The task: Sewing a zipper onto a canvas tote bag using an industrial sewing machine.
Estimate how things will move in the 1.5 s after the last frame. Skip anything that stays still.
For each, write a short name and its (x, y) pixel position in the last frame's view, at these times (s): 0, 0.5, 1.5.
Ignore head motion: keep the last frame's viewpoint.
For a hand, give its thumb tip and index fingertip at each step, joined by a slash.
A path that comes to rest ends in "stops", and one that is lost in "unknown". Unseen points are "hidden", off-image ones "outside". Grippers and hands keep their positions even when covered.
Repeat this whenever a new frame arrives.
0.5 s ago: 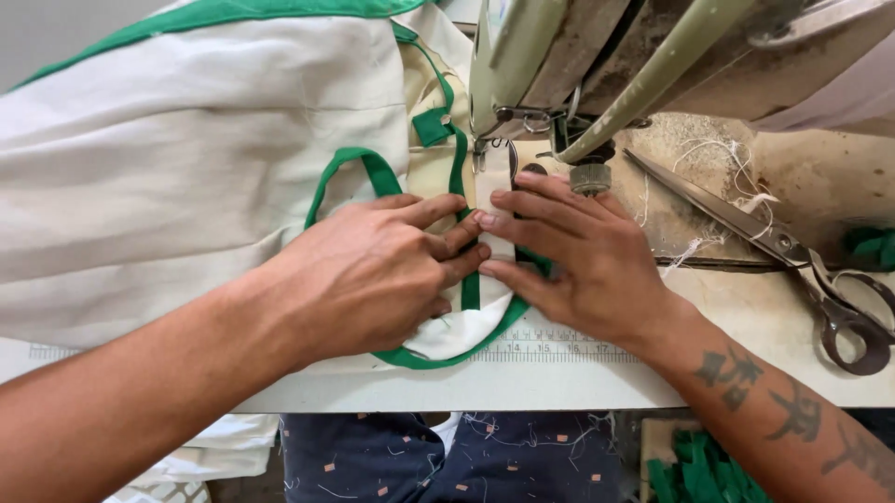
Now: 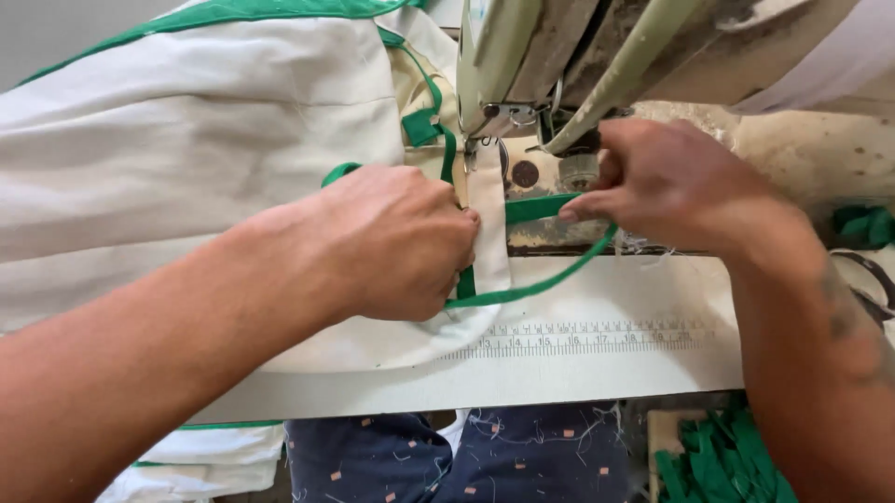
white canvas tote bag with green trim and handles: (249, 168) (264, 165) (257, 133)
left hand: (432, 243)/(409, 265) (464, 287)/(444, 261) (425, 247)/(469, 215)
right hand: (562, 206)/(597, 181) (488, 277)/(480, 208) (512, 241)/(527, 155)

